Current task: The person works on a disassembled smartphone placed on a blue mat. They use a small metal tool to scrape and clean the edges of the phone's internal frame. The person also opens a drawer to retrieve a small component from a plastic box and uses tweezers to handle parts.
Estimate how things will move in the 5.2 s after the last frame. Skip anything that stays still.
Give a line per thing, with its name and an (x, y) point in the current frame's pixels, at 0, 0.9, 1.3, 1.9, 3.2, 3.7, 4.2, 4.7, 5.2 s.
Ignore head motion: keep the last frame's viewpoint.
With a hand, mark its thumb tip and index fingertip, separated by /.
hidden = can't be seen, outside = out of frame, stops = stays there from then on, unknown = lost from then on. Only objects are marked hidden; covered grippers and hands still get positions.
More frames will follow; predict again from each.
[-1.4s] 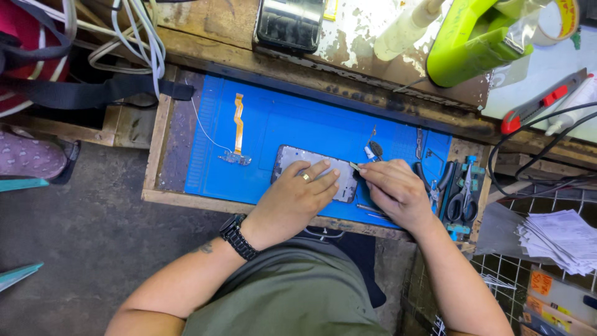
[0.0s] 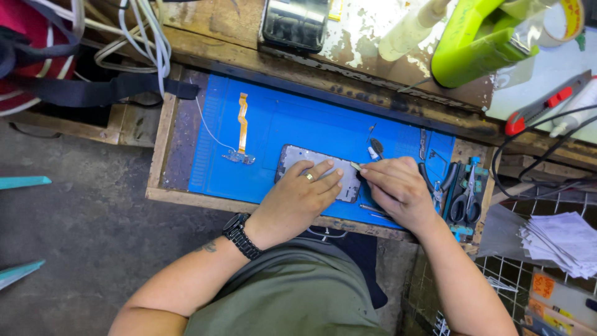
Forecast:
small metal scraping knife: (360, 169) (352, 166) (351, 168) (356, 168) (356, 169) (350, 166) (351, 169) (355, 165) (338, 145)
right hand: (368, 184)/(362, 172) (361, 182)/(356, 171) (359, 183)/(354, 171) (362, 183)/(356, 172) (363, 183)/(358, 172) (359, 182)/(354, 170) (358, 183)/(353, 172) (363, 179)/(358, 168) (340, 169)/(334, 153)

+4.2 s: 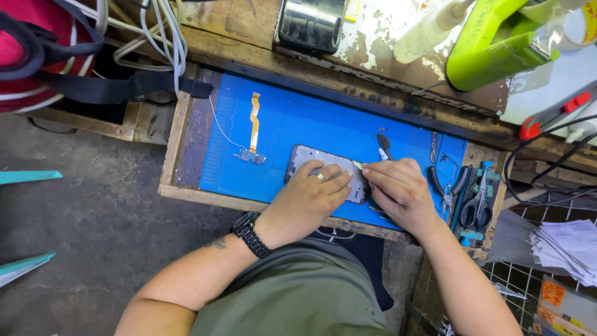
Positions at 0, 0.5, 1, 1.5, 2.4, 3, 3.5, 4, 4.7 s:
small metal scraping knife: (363, 169) (367, 165) (351, 144) (383, 144) (362, 169) stops
right hand: (369, 183)/(364, 172) (374, 179)/(370, 168) (352, 168)/(346, 152) (384, 172)/(381, 156) (369, 182)/(368, 172) (373, 183)/(369, 173) (373, 184)/(369, 173) (367, 181)/(362, 169) (367, 182)/(363, 170)

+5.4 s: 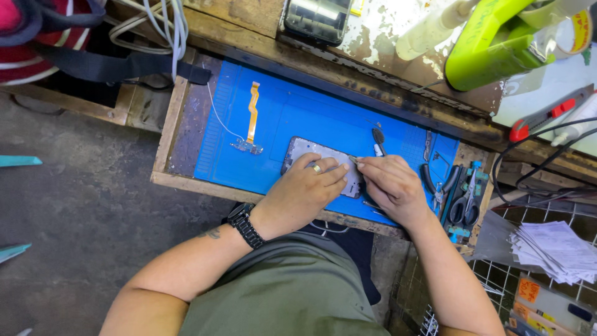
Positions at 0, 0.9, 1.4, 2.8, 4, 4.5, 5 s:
small metal scraping knife: (357, 161) (358, 164) (353, 162) (350, 158) (353, 159) (341, 155) (347, 159)
right hand: (365, 178)/(361, 166) (364, 181)/(359, 167) (364, 180)/(358, 166) (357, 175)/(352, 163) (357, 177)/(353, 163) (351, 174)/(346, 160) (353, 176)/(347, 162)

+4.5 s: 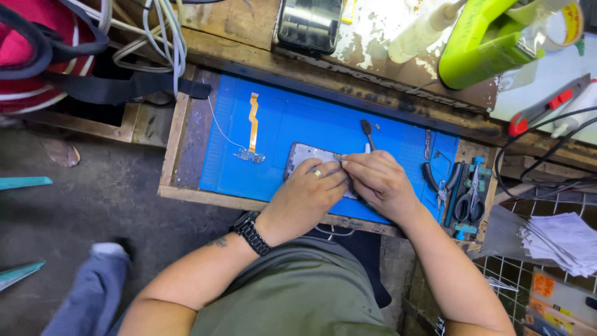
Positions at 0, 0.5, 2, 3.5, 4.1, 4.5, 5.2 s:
small metal scraping knife: (343, 159) (349, 162) (397, 216) stops
wooden drawer containing a blue rag: hidden hidden (331, 238) (315, 274) (311, 269) stops
wooden work drawer with blue mat: (328, 158) (328, 158) (349, 161) (349, 152) stops
left hand: (335, 200)/(346, 184) (334, 199)/(345, 184) (330, 218)/(332, 193) (296, 305)/(278, 293) (294, 299)/(277, 286) (296, 297)/(281, 283) (294, 294)/(280, 282)
right hand: (354, 177)/(349, 163) (355, 179)/(350, 165) (420, 207)/(431, 200) (281, 216)/(286, 196) (286, 169)/(294, 164) (340, 170)/(354, 151) (266, 174)/(280, 186)

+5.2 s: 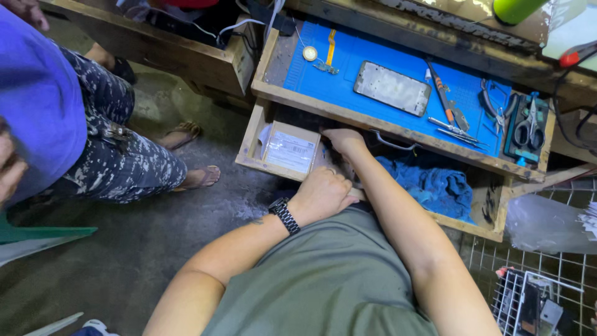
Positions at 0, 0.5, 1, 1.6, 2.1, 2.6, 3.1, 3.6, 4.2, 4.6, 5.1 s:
clear plastic parts box with hinged lid: (300, 119) (295, 122) (308, 142) (337, 180) (337, 178) (340, 182) (339, 180) (343, 190) (348, 192) stops
left hand: (354, 201)/(341, 191) (351, 210)/(338, 200) (343, 212)/(336, 198) (319, 211)/(321, 175) (314, 209)/(318, 171) (315, 209)/(308, 170) (314, 209)/(304, 171) (309, 204)/(308, 198) (318, 207)/(318, 200) stops
right hand: (322, 129)/(332, 144) (320, 126)/(323, 138) (337, 146)/(338, 150) (352, 218)/(359, 188) (356, 215)/(357, 192) (390, 168)/(400, 173) (404, 126)/(404, 131) (405, 137)/(400, 143) stops

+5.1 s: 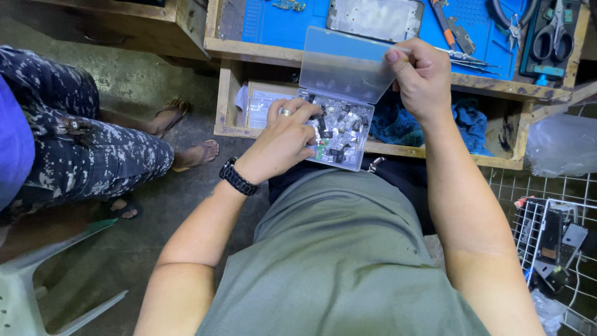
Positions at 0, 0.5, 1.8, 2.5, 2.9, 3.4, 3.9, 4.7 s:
clear plastic parts box with hinged lid: (336, 130) (338, 128) (331, 126) (332, 123) (329, 116) (323, 105) (289, 63) hidden
wooden drawer containing a blue rag: (371, 116) (371, 116) (371, 116) (371, 116) (371, 116) (371, 116) (372, 108) (382, 89)
left hand: (310, 154)/(307, 145) (313, 154)/(307, 143) (197, 127)/(195, 128) (272, 116)/(267, 99) (305, 157)/(302, 114) (298, 138)/(297, 109) (270, 69)/(265, 70) outside
right hand: (390, 48)/(388, 57) (391, 48)/(391, 57) (387, 51)/(387, 59) (383, 84)/(386, 84) (353, 163)/(351, 133) (353, 145)/(348, 118) (345, 94)/(347, 74) (392, 73)/(404, 68)

